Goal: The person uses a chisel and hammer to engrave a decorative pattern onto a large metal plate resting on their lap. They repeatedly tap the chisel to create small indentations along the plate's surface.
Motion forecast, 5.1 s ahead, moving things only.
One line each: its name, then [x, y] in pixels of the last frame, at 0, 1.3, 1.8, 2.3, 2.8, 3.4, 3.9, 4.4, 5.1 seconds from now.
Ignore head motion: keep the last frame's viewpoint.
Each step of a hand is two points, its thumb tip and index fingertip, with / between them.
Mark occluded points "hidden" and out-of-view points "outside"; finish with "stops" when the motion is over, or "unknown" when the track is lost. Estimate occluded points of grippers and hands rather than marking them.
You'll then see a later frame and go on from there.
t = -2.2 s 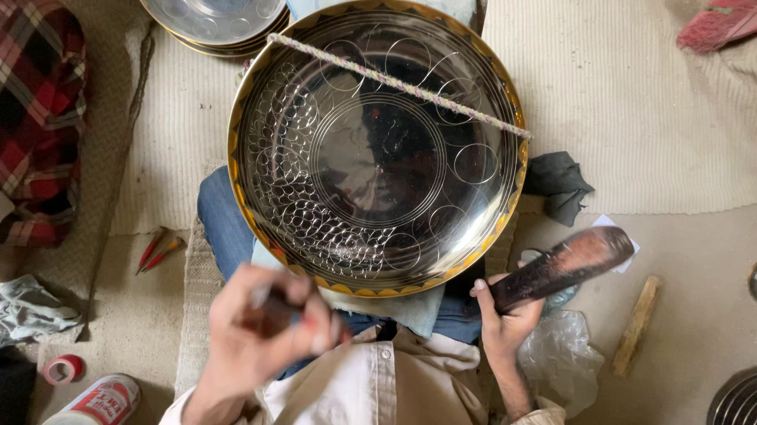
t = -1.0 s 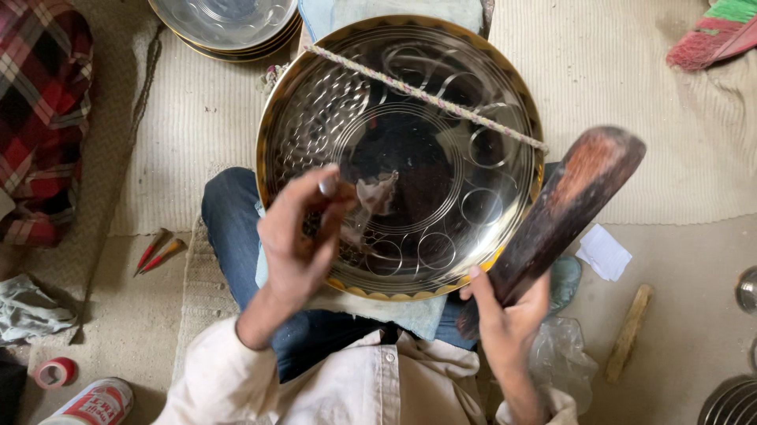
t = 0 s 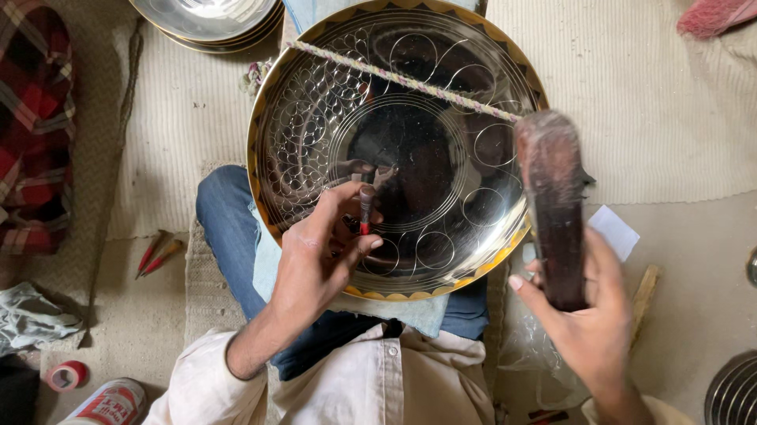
small metal chisel with red band: [365, 210] [402, 226] [426, 265] [390, 216] [371, 217] [336, 226] [346, 222] [372, 223] [419, 256]
dark wooden mallet stick with worn tip: [555, 210] [493, 237] [535, 300] [507, 246] [470, 211] [419, 176] [454, 171] [463, 205] [535, 286]
left hand: [377, 240]/[362, 185] [381, 246]/[415, 196] [371, 267]/[449, 254] [378, 242]/[395, 192] [365, 238]/[369, 180] [355, 238]/[323, 210] [364, 241]/[333, 203] [378, 243]/[373, 196] [384, 267]/[450, 238]
right hand: [522, 282]/[580, 225] [538, 299]/[528, 224] [490, 333]/[531, 297] [519, 293]/[557, 239] [525, 253]/[494, 184] [509, 216]/[444, 154] [533, 222]/[483, 151] [529, 247]/[484, 178] [500, 330]/[550, 266]

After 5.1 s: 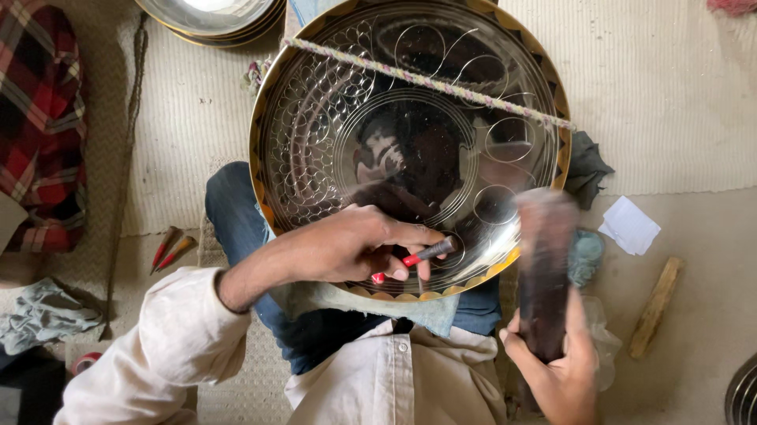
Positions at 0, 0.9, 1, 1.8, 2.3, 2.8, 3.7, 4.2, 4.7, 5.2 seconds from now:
small metal chisel with red band: [421, 255] [401, 217] [395, 216] [379, 215] [397, 220] [399, 221] [399, 216] [354, 221] [350, 221] [363, 220]
dark wooden mallet stick with worn tip: [544, 283] [528, 212] [495, 230] [494, 187] [543, 217] [513, 224] [544, 190] [459, 196] [461, 165] [456, 188]
left hand: [386, 266]/[453, 237] [382, 242]/[409, 195] [374, 241]/[399, 194] [374, 241]/[387, 195] [386, 248]/[411, 203] [376, 248]/[413, 215] [388, 244]/[403, 187] [369, 238]/[347, 197] [371, 240]/[339, 204] [376, 238]/[351, 198]
right hand: [507, 328]/[560, 263] [542, 291]/[566, 202] [544, 296]/[529, 210] [526, 254]/[521, 162] [536, 294]/[573, 207] [542, 299]/[551, 213] [543, 272]/[574, 176] [537, 229]/[476, 161] [538, 213]/[483, 142] [529, 227]/[470, 157]

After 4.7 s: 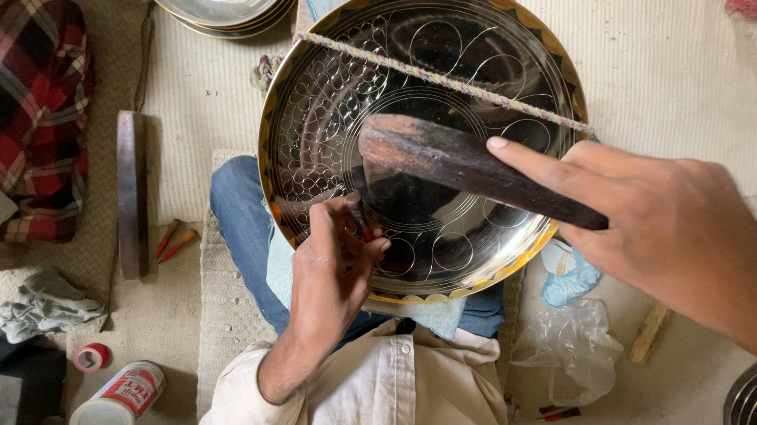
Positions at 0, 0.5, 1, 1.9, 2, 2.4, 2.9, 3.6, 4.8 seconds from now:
small metal chisel with red band: [362, 221] [375, 221] [417, 225] [390, 219] [386, 220] [370, 222] [359, 226] [385, 219] [427, 205]
dark wooden mallet stick with worn tip: [478, 169] [472, 192] [523, 222] [532, 241] [523, 223] [473, 159] [449, 157] [479, 156] [595, 308]
left hand: [382, 241]/[352, 203] [387, 240]/[365, 198] [402, 251]/[427, 199] [398, 247]/[385, 203] [393, 246]/[383, 202] [382, 247]/[360, 210] [382, 242]/[347, 227] [395, 247]/[379, 204] [420, 237]/[434, 188]
right hand: [554, 221]/[503, 147] [544, 234]/[488, 162] [562, 294]/[562, 200] [544, 292]/[573, 234] [553, 276]/[564, 213] [521, 222]/[491, 127] [544, 203]/[465, 130] [546, 228]/[496, 141] [502, 290]/[557, 270]

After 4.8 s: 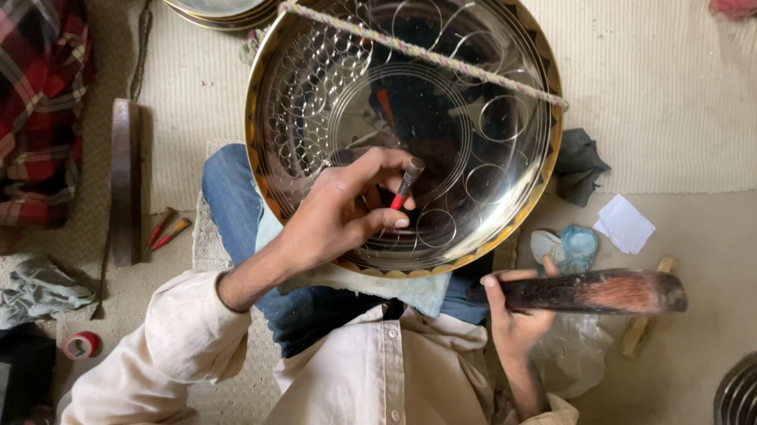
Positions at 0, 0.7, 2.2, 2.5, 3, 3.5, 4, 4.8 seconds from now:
small metal chisel with red band: [405, 187] [425, 210] [345, 202] [342, 199] [363, 197] [399, 199] [435, 247] [424, 215]
dark wooden mallet stick with worn tip: [580, 292] [605, 248] [437, 146] [449, 139] [448, 154] [491, 186] [534, 265] [561, 312]
left hand: [399, 218]/[411, 169] [397, 223]/[449, 187] [364, 217]/[334, 187] [365, 212]/[328, 183] [377, 213]/[353, 176] [398, 222]/[401, 174] [380, 251]/[462, 236] unknown
right hand: [488, 278]/[541, 255] [526, 295]/[601, 252] [527, 185]/[462, 124] [546, 176]/[477, 114] [521, 199]/[469, 122] [544, 242]/[528, 155] [501, 302]/[525, 277] [478, 284]/[544, 264]

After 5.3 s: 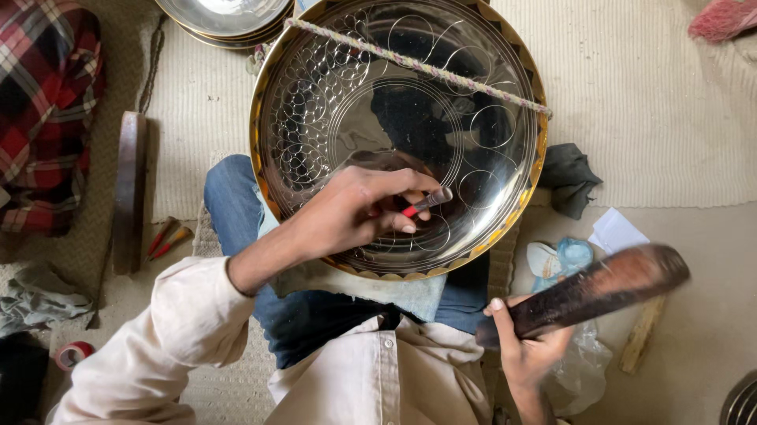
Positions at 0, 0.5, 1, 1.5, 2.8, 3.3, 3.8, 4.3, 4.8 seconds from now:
small metal chisel with red band: [426, 203] [439, 232] [440, 238] [411, 196] [347, 207] [342, 203] [361, 198] [397, 191] [400, 195]
dark wooden mallet stick with worn tip: [585, 294] [565, 283] [519, 283] [551, 192] [434, 153] [431, 101] [438, 150] [524, 133] [529, 179]
left hand: [398, 217]/[439, 187] [407, 230]/[466, 218] [400, 238]/[465, 228] [386, 216]/[417, 175] [369, 214]/[339, 197] [368, 213]/[332, 193] [381, 210]/[354, 184] [393, 214]/[398, 171] [399, 215]/[405, 174]
right hand: [499, 302]/[544, 287] [500, 311]/[543, 295] [507, 310]/[548, 282] [531, 265]/[565, 195] [552, 195]/[458, 135] [545, 165]/[461, 98] [540, 187]/[465, 123] [561, 219]/[566, 122] [571, 232]/[566, 180]

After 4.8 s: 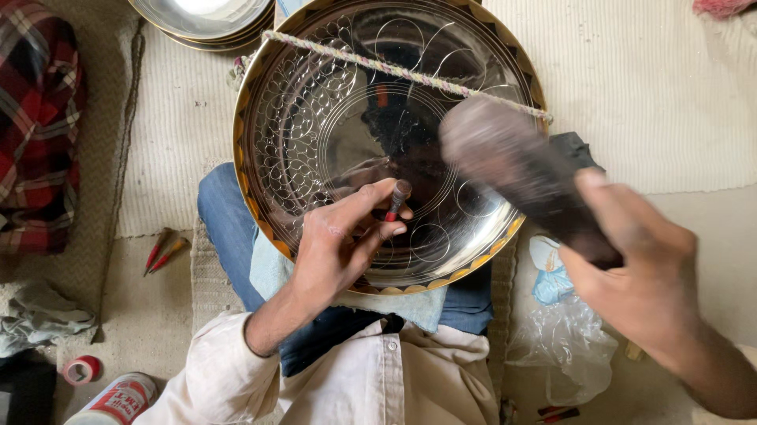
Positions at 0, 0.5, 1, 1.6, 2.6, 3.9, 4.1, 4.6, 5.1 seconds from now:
small metal chisel with red band: [396, 203] [431, 221] [425, 223] [370, 206] [436, 241] [444, 231] [434, 234] [441, 258] [439, 263]
dark wooden mallet stick with worn tip: [530, 181] [503, 219] [503, 245] [586, 132] [518, 261] [534, 305] [536, 291] [516, 294] [517, 300]
left hand: [396, 223]/[400, 182] [393, 238]/[442, 201] [402, 233]/[439, 198] [389, 223]/[364, 186] [412, 249]/[458, 219] [410, 246]/[467, 223] [408, 246]/[454, 213] [391, 253]/[460, 247] [407, 258]/[467, 261]
right hand: [575, 234]/[570, 183] [540, 274]/[571, 201] [527, 295]/[542, 238] [551, 220]/[594, 152] [544, 311]/[563, 253] [503, 328]/[557, 306] [512, 321]/[569, 301] [499, 323]/[544, 287] [493, 329]/[549, 307]

